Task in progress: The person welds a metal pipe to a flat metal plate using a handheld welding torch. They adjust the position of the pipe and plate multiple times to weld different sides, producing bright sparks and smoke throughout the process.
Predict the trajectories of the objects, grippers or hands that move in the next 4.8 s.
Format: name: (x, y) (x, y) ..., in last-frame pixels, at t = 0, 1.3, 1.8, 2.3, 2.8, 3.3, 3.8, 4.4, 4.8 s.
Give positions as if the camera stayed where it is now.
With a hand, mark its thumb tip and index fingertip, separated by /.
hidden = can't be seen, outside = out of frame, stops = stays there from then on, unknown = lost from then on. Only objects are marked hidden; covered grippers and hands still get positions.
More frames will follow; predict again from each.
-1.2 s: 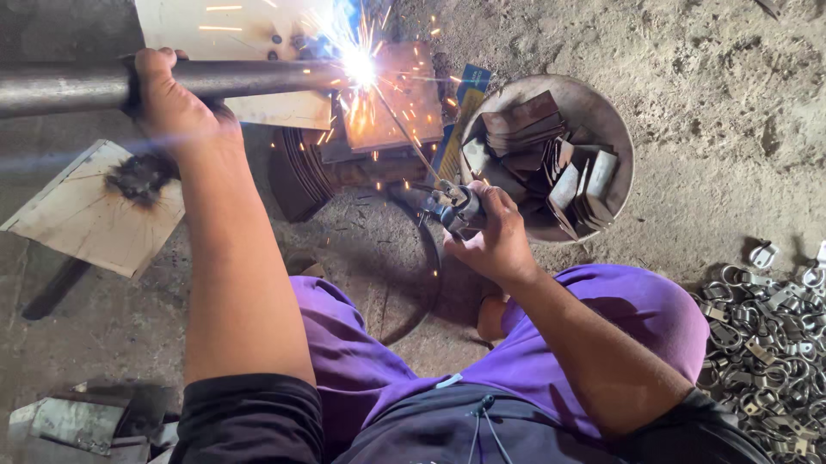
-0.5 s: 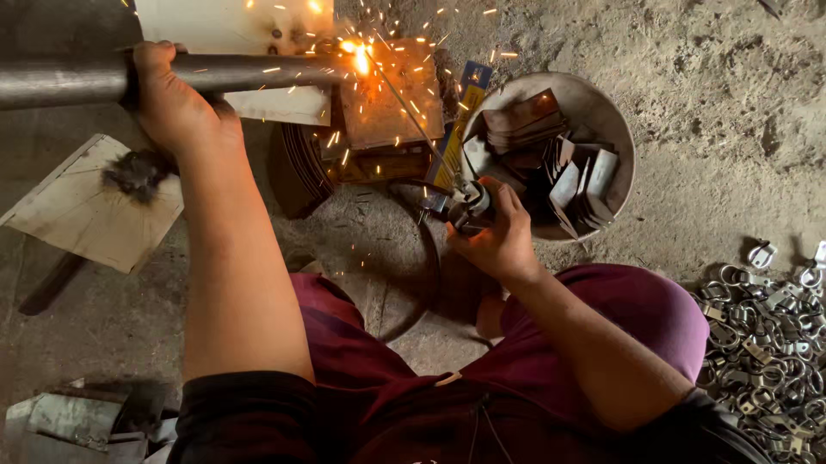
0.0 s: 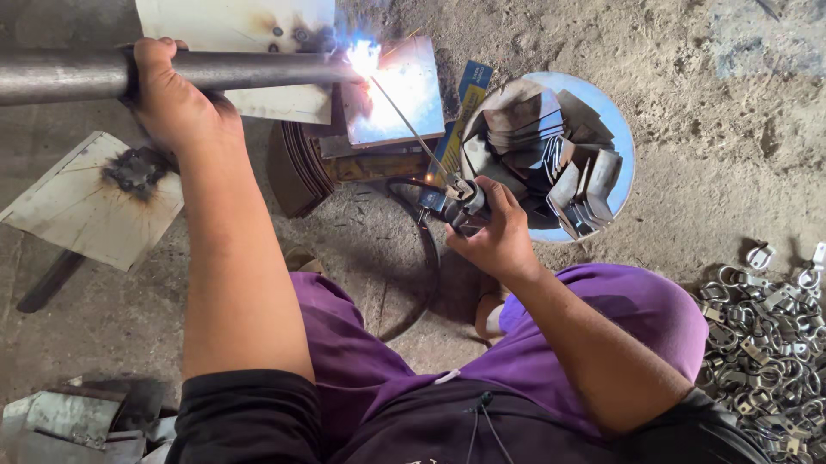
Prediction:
metal pipe with attached flat plate: (219, 70) (417, 196) (422, 170) (421, 155) (424, 158) (418, 152) stops
black welding electrode holder: (465, 202) (566, 144) (491, 146) (472, 155) (476, 146) (481, 143) (486, 138) (536, 119) (523, 125)
left hand: (165, 49)/(162, 51) (444, 201)/(437, 193) (442, 224)/(464, 235) (435, 236)/(455, 233) (443, 229)/(466, 229) (441, 236)/(457, 233) (438, 233)/(464, 230) (438, 231)/(456, 225) (440, 224)/(465, 221)
right hand: (449, 226)/(475, 178) (520, 180)/(594, 116) (467, 189)/(512, 117) (458, 189)/(489, 121) (459, 189)/(493, 124) (461, 184)/(496, 117) (465, 179)/(502, 115) (501, 158)/(555, 95) (489, 163)/(540, 100)

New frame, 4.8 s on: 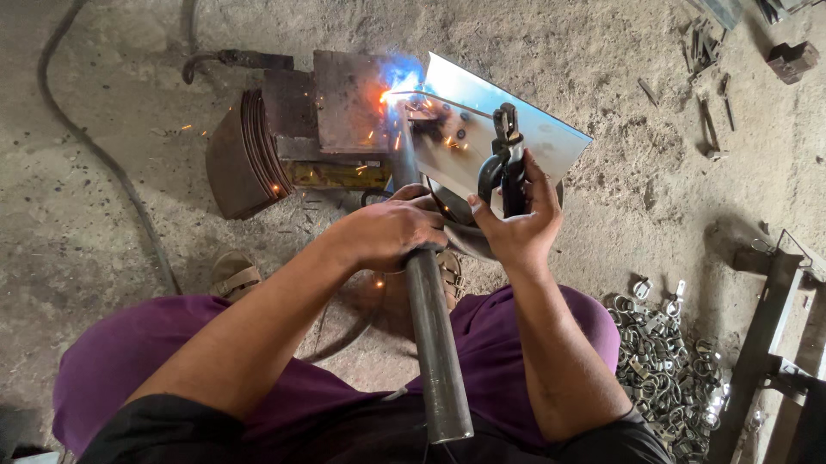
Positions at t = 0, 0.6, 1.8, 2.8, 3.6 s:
metal pipe with attached flat plate: (407, 178) (395, 165) stops
black welding electrode holder: (507, 170) (488, 179) (483, 176) (487, 175) (491, 171)
left hand: (425, 248)/(450, 247) (419, 252)/(425, 234) (424, 254)/(428, 235) stops
right hand: (474, 198)/(524, 153) (465, 207)/(509, 156) (461, 203)/(502, 155) (463, 204)/(506, 156) (465, 200)/(511, 152)

